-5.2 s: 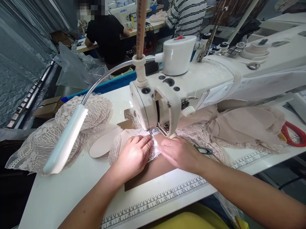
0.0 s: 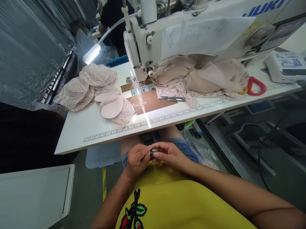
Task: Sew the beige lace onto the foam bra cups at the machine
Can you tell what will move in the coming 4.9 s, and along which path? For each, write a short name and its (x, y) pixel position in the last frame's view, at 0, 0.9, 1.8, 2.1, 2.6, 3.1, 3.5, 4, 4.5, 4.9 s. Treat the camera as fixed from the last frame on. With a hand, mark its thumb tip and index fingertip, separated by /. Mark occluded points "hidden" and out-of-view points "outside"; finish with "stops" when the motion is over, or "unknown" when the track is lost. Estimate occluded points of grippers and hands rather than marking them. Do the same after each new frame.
metal bobbin case: (153, 153) (148, 112) (150, 109) stops
empty metal bobbin: (154, 152) (171, 104) (181, 98) (179, 102) (179, 101) (179, 100) (182, 94) (216, 45) hidden hidden
left hand: (148, 154)/(153, 146) (154, 110)/(157, 105) outside outside/(204, 2) outside outside/(200, 3) (204, 0)/(202, 6) outside outside (181, 40)/(186, 35)
right hand: (154, 155)/(149, 150) (170, 110)/(163, 110) (181, 104)/(174, 104) (180, 106)/(172, 106) (169, 112)/(172, 112) (180, 105)/(173, 104) (183, 100)/(176, 100) (212, 57)/(203, 58) outside outside/(189, 6)

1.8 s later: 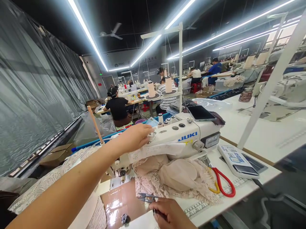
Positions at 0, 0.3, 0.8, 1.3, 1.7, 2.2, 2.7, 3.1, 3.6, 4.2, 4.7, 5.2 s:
black thread snips: (147, 198) (147, 198) (147, 198) (147, 198) (147, 198) (147, 198) (147, 198) (147, 198) (147, 198) (143, 199) (144, 197) (158, 205)
empty metal bobbin: (154, 211) (155, 213) (155, 211) (155, 210) (155, 206) (159, 185) hidden hidden hidden hidden hidden hidden
bobbin wound with beige thread: (151, 134) (152, 133) (153, 134) (154, 134) (156, 133) (154, 126) hidden hidden hidden hidden hidden hidden
left hand: (149, 138)/(154, 135) (150, 136)/(152, 137) (149, 134)/(148, 137) (149, 136)/(150, 137) (152, 138)/(153, 137) (151, 130)/(151, 135) (128, 186)/(129, 188) (126, 197)/(129, 194) (125, 191)/(127, 187) outside outside outside
right hand: (157, 216)/(151, 216) (157, 219)/(150, 216) (148, 227)/(153, 222) (158, 215)/(150, 211) (157, 212)/(152, 209) (162, 187)/(156, 185) (147, 134)/(144, 132) (145, 135)/(145, 135) (141, 142)/(144, 134) (153, 206)/(146, 203) (144, 206)/(139, 197) (152, 207)/(149, 193)

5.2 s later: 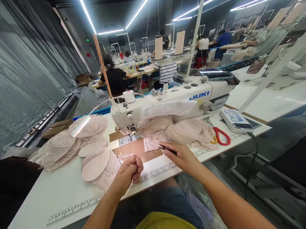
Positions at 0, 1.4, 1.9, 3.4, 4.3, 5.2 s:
black thread snips: (168, 149) (161, 154) stops
metal bobbin case: hidden hidden hidden (139, 171) (135, 168) (133, 167)
bobbin wound with beige thread: hidden (132, 166) (138, 194) (136, 171) (132, 169) (131, 167)
left hand: (139, 169)/(138, 167) (133, 166)/(135, 157) (135, 157)/(140, 153) (135, 166)/(138, 166) (131, 165)/(132, 166) (129, 165)/(129, 164)
right hand: (164, 150)/(158, 143) (133, 173)/(134, 174) (138, 197)/(138, 195) (149, 170)/(149, 164) (142, 191)/(142, 193) (141, 189)/(143, 194)

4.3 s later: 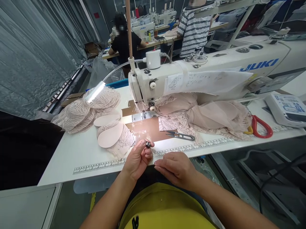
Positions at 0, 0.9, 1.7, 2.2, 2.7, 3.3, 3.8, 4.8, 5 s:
black thread snips: (181, 135) (181, 135) (181, 135) (181, 135) (170, 136) (173, 132) (200, 134) (143, 156) (153, 140)
metal bobbin case: (148, 144) (146, 142) (158, 157) (166, 196) (148, 200) (148, 201) (124, 179) (121, 187) (117, 189)
bobbin wound with beige thread: (148, 144) (146, 142) (158, 157) (153, 175) (148, 200) (148, 201) (124, 179) (121, 187) (117, 189)
left hand: (147, 141)/(148, 141) (145, 141)/(144, 139) (155, 154)/(154, 152) (165, 201)/(174, 195) (146, 198)/(150, 191) (146, 203)/(151, 198) (122, 180)/(125, 173) (118, 188)/(122, 181) (115, 190)/(120, 182)
right hand: (158, 166)/(157, 168) (157, 164)/(158, 169) (165, 137)/(165, 142) (156, 142)/(158, 147) (177, 140)/(171, 140) (181, 138)/(171, 131) (195, 137)/(193, 126) (150, 158)/(146, 153) (156, 143)/(154, 137)

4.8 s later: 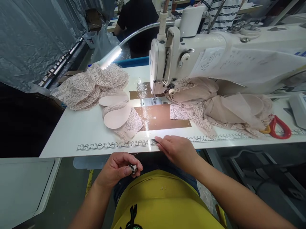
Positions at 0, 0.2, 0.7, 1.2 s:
black thread snips: (156, 141) (167, 125) (180, 125) (180, 125)
metal bobbin case: (133, 169) (129, 169) (146, 159) (154, 156)
bobbin wound with beige thread: (133, 169) (129, 169) (146, 159) (154, 156)
left hand: (130, 169)/(135, 162) (127, 171)/(132, 164) (143, 164)/(147, 156) (129, 166)/(130, 154)
right hand: (160, 143)/(156, 138) (169, 129)/(166, 123) (155, 169)/(151, 162) (155, 160)/(157, 162)

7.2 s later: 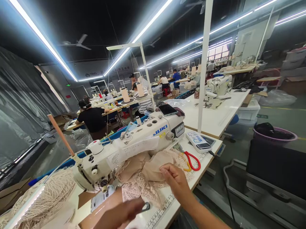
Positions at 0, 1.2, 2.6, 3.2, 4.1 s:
left hand: (143, 198)/(144, 182) (122, 138)/(123, 141) (128, 137)/(125, 143) (132, 133)/(129, 138) (130, 137)/(125, 143)
right hand: (163, 170)/(162, 175) (141, 117)/(139, 116) (141, 120)/(138, 120) stops

